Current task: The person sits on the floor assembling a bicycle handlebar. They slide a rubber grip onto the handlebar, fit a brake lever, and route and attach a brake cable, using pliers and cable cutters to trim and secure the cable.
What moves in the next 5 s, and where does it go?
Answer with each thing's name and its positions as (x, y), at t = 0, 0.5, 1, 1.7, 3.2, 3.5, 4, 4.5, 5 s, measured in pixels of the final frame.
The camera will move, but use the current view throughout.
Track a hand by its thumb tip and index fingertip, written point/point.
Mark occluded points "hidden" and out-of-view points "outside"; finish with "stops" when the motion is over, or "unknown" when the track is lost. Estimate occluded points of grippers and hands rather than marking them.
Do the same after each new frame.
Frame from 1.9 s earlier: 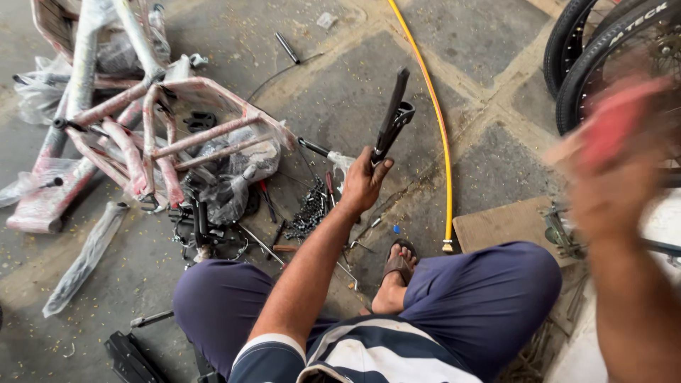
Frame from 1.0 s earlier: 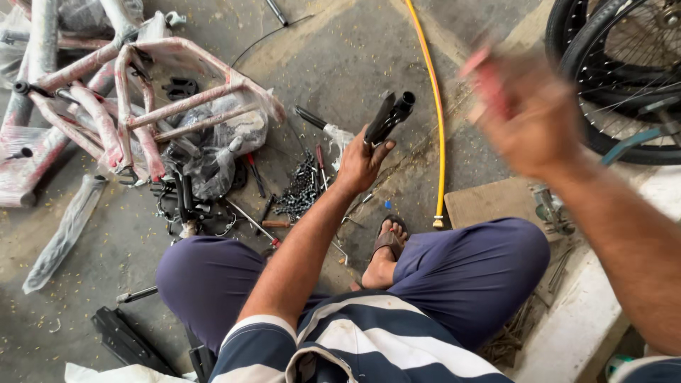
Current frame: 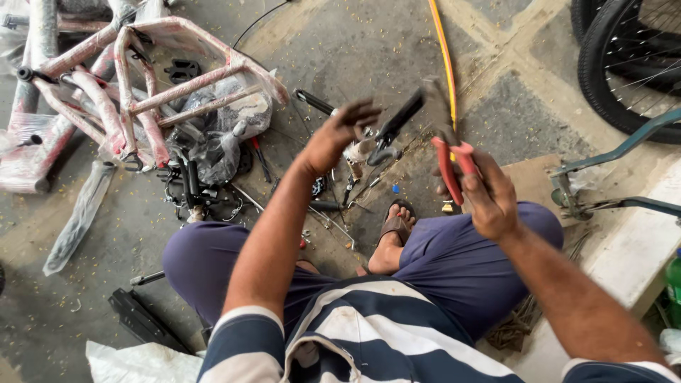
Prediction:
bicycle handlebar with stem and brake levers: (360, 151) hidden hidden (292, 134) (346, 164) (354, 168) (356, 162) (363, 162) (354, 170)
red-handled pliers: (449, 147) (348, 247) (315, 249) stops
black rubber grip: hidden hidden hidden (394, 145) (432, 108) (432, 102) (405, 102) (433, 103) (408, 122)
right hand: (466, 175)/(454, 147) (342, 258)/(347, 246) (297, 224)/(300, 208) (399, 163)/(394, 149) (482, 78)/(487, 57) (503, 59)/(475, 53) (442, 75)/(430, 67) (417, 87)/(440, 84) (360, 74)/(358, 76)

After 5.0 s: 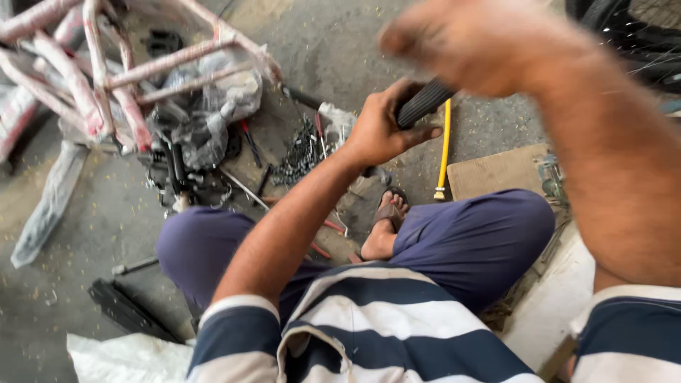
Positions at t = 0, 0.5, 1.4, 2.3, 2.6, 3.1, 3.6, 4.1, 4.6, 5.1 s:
bicycle handlebar with stem and brake levers: (370, 149) (368, 152) (371, 150) (366, 156) (353, 167) (347, 155) (336, 176) (328, 167) (322, 159) (318, 149)
black rubber grip: (428, 99) (434, 98) (405, 121) (402, 110) (346, 36) (322, 43) (325, 71) (327, 93) (328, 111) (323, 98)
left hand: (439, 132)/(430, 98) (410, 147)/(404, 138) (416, 143)/(412, 125) (409, 143)/(397, 128) (340, 75)/(374, 84) (359, 112)/(321, 65) unknown
right hand: (393, 42)/(385, 47) (398, 63)/(415, 59) (399, 78)/(418, 75) (425, 41)/(424, 49) (344, 187)/(360, 138) (325, 169)/(338, 135) (303, 173)/(309, 139) (299, 176)/(298, 167) (298, 165)/(294, 144) (350, 175)/(351, 161)

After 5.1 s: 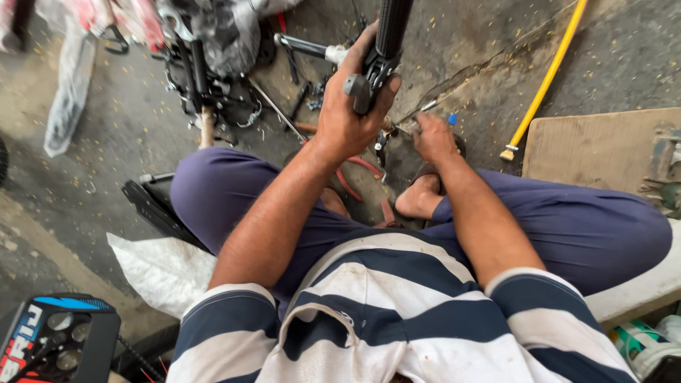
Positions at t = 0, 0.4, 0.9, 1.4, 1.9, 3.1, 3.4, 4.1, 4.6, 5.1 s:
bicycle handlebar with stem and brake levers: (370, 101) (373, 105) (371, 101) (377, 111) (377, 110) (387, 124) (388, 119) (392, 134) stops
black rubber grip: (394, 21) (401, 25) (413, 8) (416, 15) (427, 16) (444, 46) (441, 38) (438, 72) (459, 61) (471, 58)
metal hex key: hidden hidden (421, 84) (412, 91) (420, 107) (457, 88) (443, 103) (411, 183) (466, 98) (479, 83)
left hand: (397, 84)/(376, 25) (402, 85)/(377, 30) (415, 118)/(369, 53) (404, 135)/(372, 71) (410, 138)/(379, 71) (408, 166)/(389, 86) (411, 158)/(387, 78) (405, 159)/(408, 67) (406, 166)/(421, 74) (415, 166)/(428, 73)
right hand: (403, 117)/(409, 98) (394, 128)/(397, 124) (420, 90)/(420, 77) (412, 95)/(418, 86) (414, 100)/(423, 91) (444, 97)/(443, 81) (424, 122)/(464, 70) (400, 170)/(420, 136) (467, 83)/(458, 75) (454, 116)/(470, 91)

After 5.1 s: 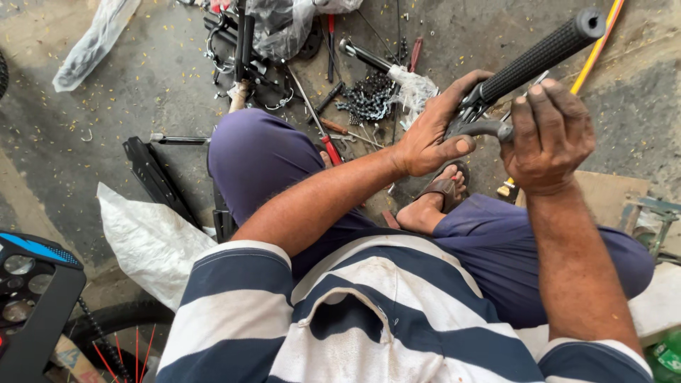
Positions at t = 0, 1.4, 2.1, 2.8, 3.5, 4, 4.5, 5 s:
bicycle handlebar with stem and brake levers: (447, 117) (371, 81) (332, 135) (344, 147) (327, 124) stops
black rubber grip: (537, 59) (538, 87) (420, 204) (436, 229) (416, 174) (418, 179) (422, 185) (422, 185)
metal hex key: (530, 89) (401, 178) hidden hidden hidden hidden hidden hidden
silver inner brake cable: hidden hidden (412, 24) (413, 65) (485, 114) (469, 201) (516, 152) (511, 188)
short black cable housing: hidden hidden hidden hidden hidden (453, 185) (442, 143) (451, 170)
left hand: (468, 145)/(485, 73) (463, 134)/(474, 70) (410, 208)/(387, 193) (406, 225)/(405, 210) (407, 170)/(399, 152) (434, 172)/(440, 168) (429, 145)/(422, 138) (457, 187)/(463, 166)
right hand: (500, 116)/(519, 96) (399, 163)/(404, 160) (389, 64)/(390, 44) (412, 46)/(412, 50) (506, 185)/(510, 178) (479, 231)/(473, 226) (475, 212)/(466, 188) (539, 189)/(536, 181)

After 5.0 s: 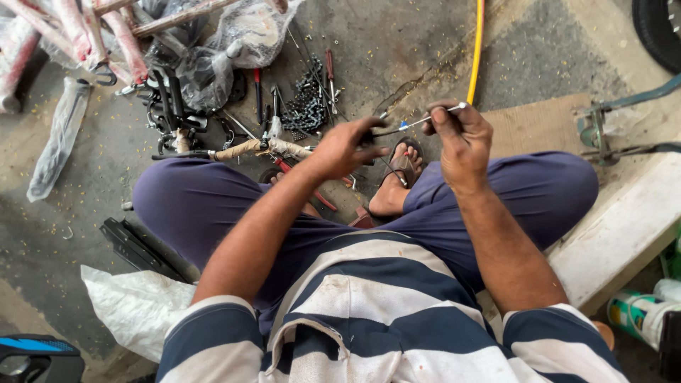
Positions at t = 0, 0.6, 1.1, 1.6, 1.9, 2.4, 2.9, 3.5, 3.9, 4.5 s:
silver inner brake cable: (415, 123) (410, 99) (541, 179) (389, 100) (392, 108) (422, 130) (452, 146) (574, 211) (529, 247) (559, 282)
short black cable housing: (370, 134) (208, 102) (217, 63) (353, 102) (362, 105) (353, 114) (365, 116) (368, 162) (378, 166) (382, 166)
left hand: (381, 146)/(379, 127) (223, 110)/(217, 104) (238, 68)/(237, 80) (349, 90)/(357, 84) (363, 98)/(369, 93) (360, 122)/(355, 108) (369, 122)/(374, 109) (350, 152)/(355, 142) (360, 157)/(367, 146) (363, 162)/(369, 154)
right hand: (438, 115)/(435, 110) (499, 147)/(502, 149) (446, 141)/(452, 143) (371, 115)/(371, 101) (371, 114)/(369, 106) (405, 109)/(405, 100) (495, 105)/(498, 96) (680, 259)/(664, 257) (637, 321)/(628, 323) outside

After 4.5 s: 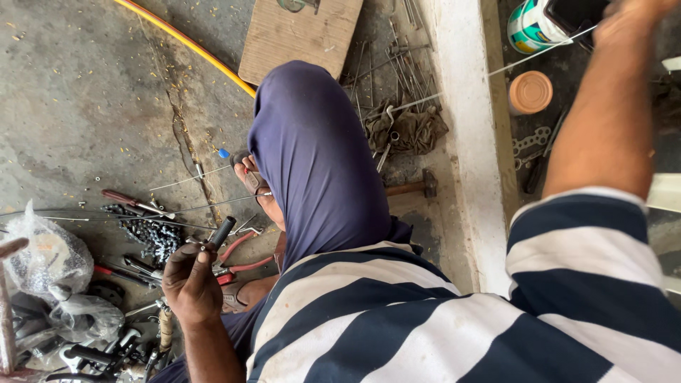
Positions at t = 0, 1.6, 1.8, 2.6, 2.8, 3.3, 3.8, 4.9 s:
bicycle handlebar with stem and brake levers: (167, 301) (167, 301) (165, 298) (88, 194) (47, 328) outside (73, 355) (66, 378)
silver inner brake cable: (447, 91) (201, 222) (195, 221) (111, 260) (81, 274) outside (18, 343) (46, 341)
short black cable housing: (219, 235) outside outside hidden hidden hidden hidden hidden
left hand: (202, 256)/(196, 249) outside outside outside outside outside outside outside
right hand: outside (195, 302)/(187, 294) (172, 293)/(169, 284) (145, 203)/(129, 186) (119, 279)/(99, 257) (14, 317)/(0, 318) (52, 310)/(29, 304) outside

